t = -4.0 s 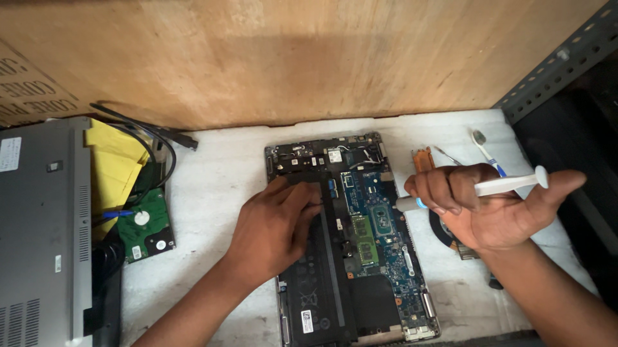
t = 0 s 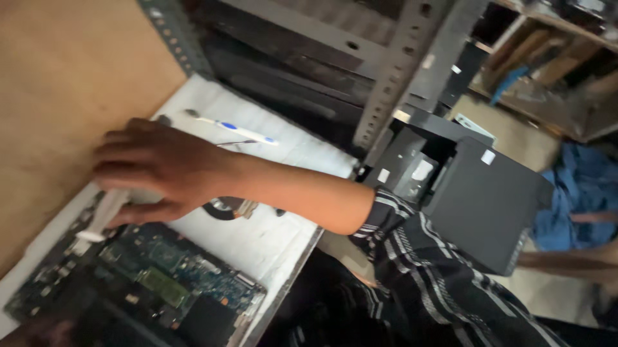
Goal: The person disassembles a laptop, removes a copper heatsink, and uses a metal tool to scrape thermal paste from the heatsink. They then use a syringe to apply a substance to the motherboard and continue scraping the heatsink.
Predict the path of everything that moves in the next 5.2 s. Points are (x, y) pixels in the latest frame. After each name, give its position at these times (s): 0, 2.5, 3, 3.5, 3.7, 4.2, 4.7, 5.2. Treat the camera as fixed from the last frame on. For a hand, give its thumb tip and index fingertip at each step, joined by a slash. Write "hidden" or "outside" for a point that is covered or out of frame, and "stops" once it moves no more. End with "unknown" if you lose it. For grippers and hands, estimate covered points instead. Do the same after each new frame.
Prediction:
white thermal paste syringe: (124, 185) hidden hidden hidden (192, 191) (173, 230) (149, 258) (124, 243)

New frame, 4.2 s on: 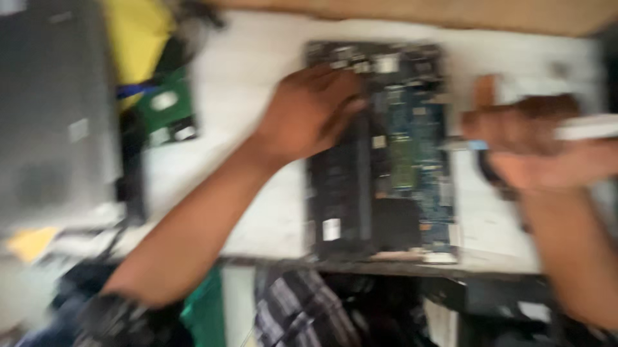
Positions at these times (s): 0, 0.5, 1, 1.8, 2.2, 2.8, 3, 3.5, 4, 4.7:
white thermal paste syringe: (546, 133) (557, 134) (526, 100) (529, 110) (526, 110) (523, 110) (523, 109) (520, 111) (517, 114) (511, 116)
left hand: (357, 102)/(350, 94) (339, 96)/(336, 85) (340, 85)/(333, 83) (340, 84)/(333, 79) stops
right hand: outside/(522, 156) outside/(525, 149) outside/(550, 126) outside/(562, 123) outside/(560, 121) outside/(557, 122) outside/(558, 116) outside/(559, 116) (611, 53)/(557, 117) (591, 60)/(552, 115)

